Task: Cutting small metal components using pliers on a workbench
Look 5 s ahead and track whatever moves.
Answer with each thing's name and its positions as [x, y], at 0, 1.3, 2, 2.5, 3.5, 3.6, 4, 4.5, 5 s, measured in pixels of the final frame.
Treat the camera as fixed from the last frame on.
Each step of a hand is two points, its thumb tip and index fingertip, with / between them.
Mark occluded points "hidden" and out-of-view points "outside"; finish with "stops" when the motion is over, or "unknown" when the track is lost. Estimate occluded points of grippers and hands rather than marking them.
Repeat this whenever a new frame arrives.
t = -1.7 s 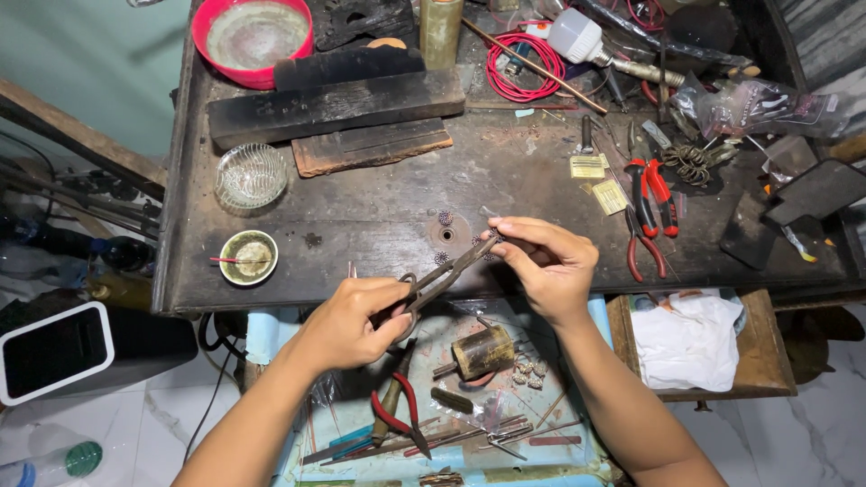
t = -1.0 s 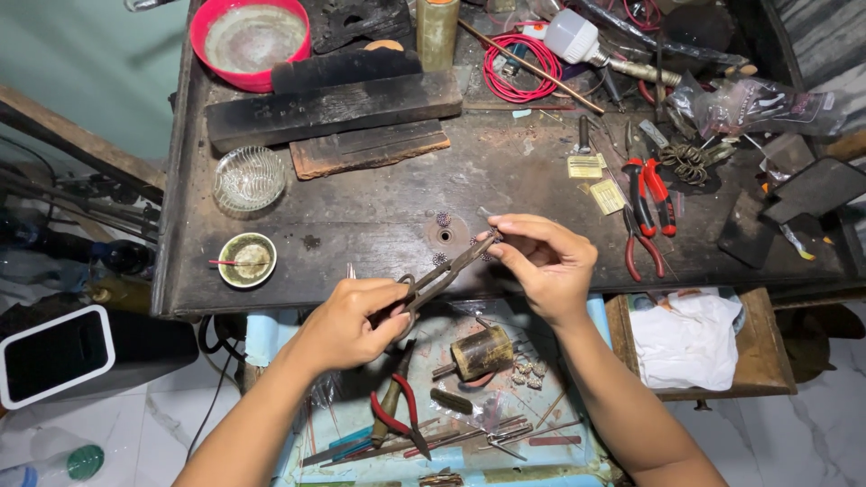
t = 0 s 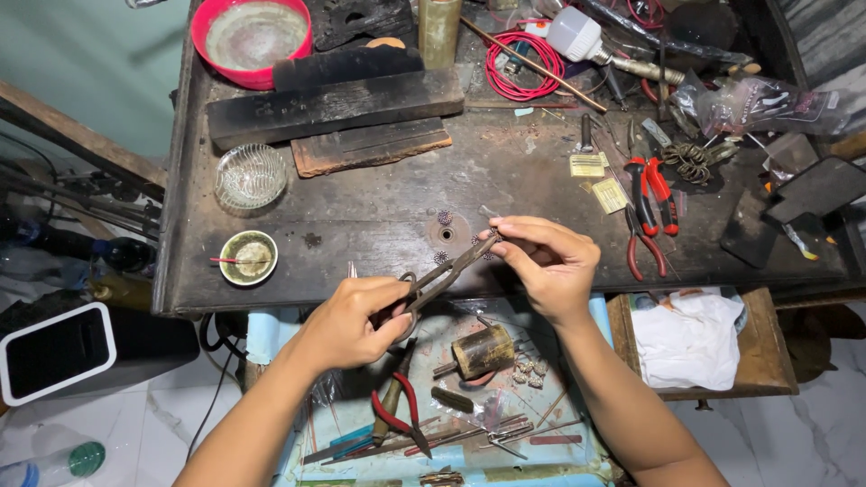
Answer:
left hand: [404, 318]/[415, 304] [404, 317]/[414, 299] [404, 316]/[413, 306] [409, 315]/[416, 304] [404, 316]/[411, 305] [403, 313]/[413, 303] [402, 311]/[404, 304] [402, 313]/[396, 306] [401, 311]/[402, 299]
right hand: [491, 241]/[500, 229] [493, 242]/[502, 230] [492, 241]/[503, 229] [495, 243]/[505, 227] [492, 241]/[503, 227] [494, 240]/[505, 226] [504, 238]/[518, 230] [499, 243]/[520, 230] [501, 240]/[530, 223]

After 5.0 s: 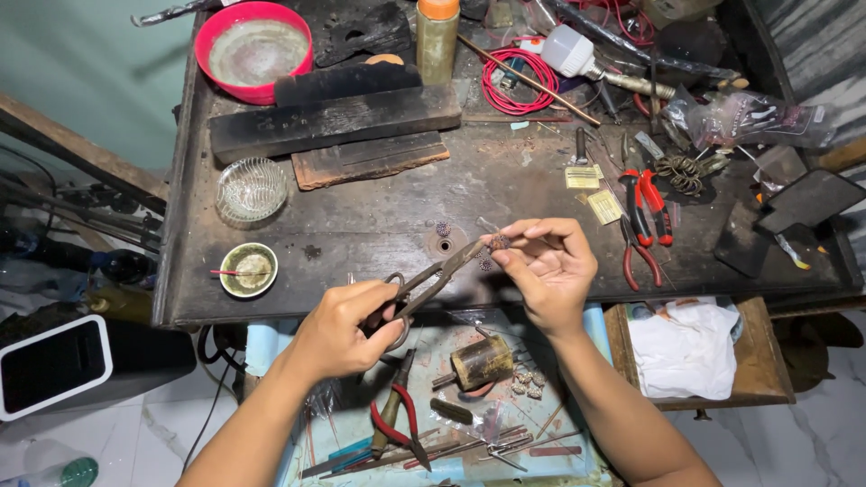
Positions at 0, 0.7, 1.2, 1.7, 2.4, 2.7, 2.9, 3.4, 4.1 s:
right hand: [498, 251]/[527, 234] [493, 256]/[508, 243] [490, 258]/[503, 246] [487, 256]/[500, 244] [490, 254]/[502, 242] [492, 253]/[501, 243] [490, 254]/[500, 243] [488, 251]/[500, 242] [501, 250]/[526, 237]

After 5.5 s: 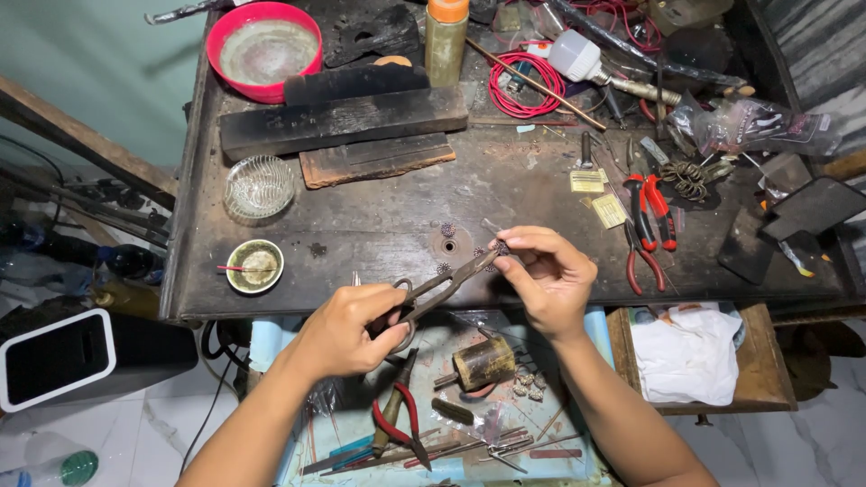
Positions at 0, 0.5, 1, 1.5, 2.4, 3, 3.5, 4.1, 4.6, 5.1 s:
long metal shears with loop handles: [444, 283] [444, 283] [444, 284] [423, 269] [401, 250] [400, 248] [406, 249] [422, 268] [438, 283] [444, 285]
small round filigree metal piece: [502, 249] [499, 248] [499, 247] [506, 244] [456, 276] [460, 278] [460, 278] [460, 278] [460, 278] hidden
small round filigree metal piece: [448, 230] [448, 230] [448, 230] [448, 230] [448, 230] [447, 231] [480, 245] [503, 254] stops
left hand: [400, 327]/[406, 310] [399, 326]/[407, 310] [400, 323]/[413, 310] [400, 311]/[405, 303] [385, 290]/[380, 289] [382, 287]/[379, 289] [385, 290]/[384, 286] [398, 307]/[394, 299] [402, 321]/[400, 309] [403, 327]/[407, 311]
right hand: [499, 259]/[513, 244] [495, 259]/[509, 243] [494, 257]/[507, 244] [505, 249]/[517, 234] [466, 280]/[468, 264] [455, 247]/[444, 227] [484, 247]/[483, 235] [502, 260]/[500, 240] [506, 255]/[503, 231] [496, 260]/[504, 235]

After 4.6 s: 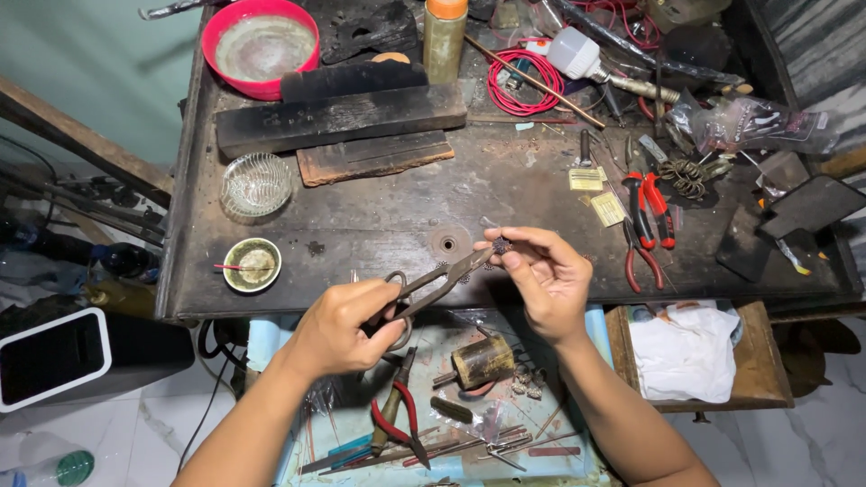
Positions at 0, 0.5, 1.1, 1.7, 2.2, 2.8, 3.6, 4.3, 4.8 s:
left hand: [401, 320]/[400, 308] [402, 325]/[407, 310] [400, 329]/[409, 311] [402, 329]/[405, 319] [406, 326]/[416, 313] [405, 330]/[414, 317] [405, 327]/[414, 317] [401, 327]/[408, 315] [402, 328]/[407, 319]

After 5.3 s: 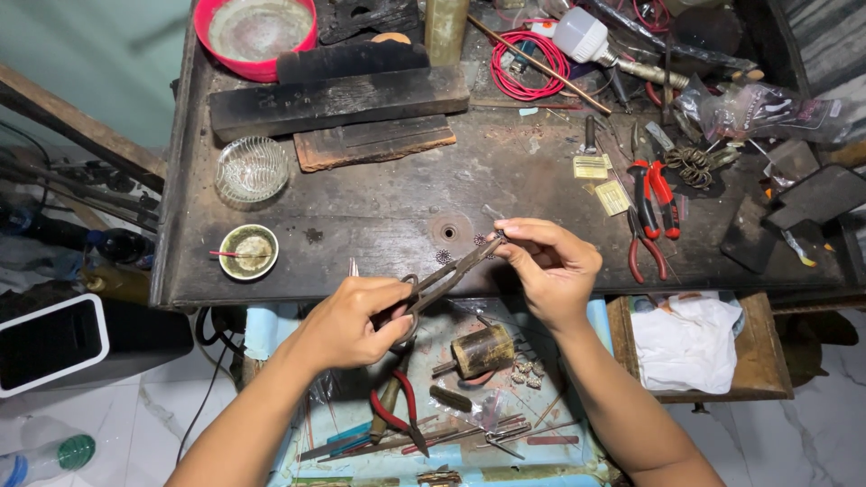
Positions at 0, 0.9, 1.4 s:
long metal shears with loop handles: [445, 275] [425, 255] [436, 267]
left hand: [405, 318]/[413, 310] [397, 300]/[395, 290] [399, 308]/[388, 306]

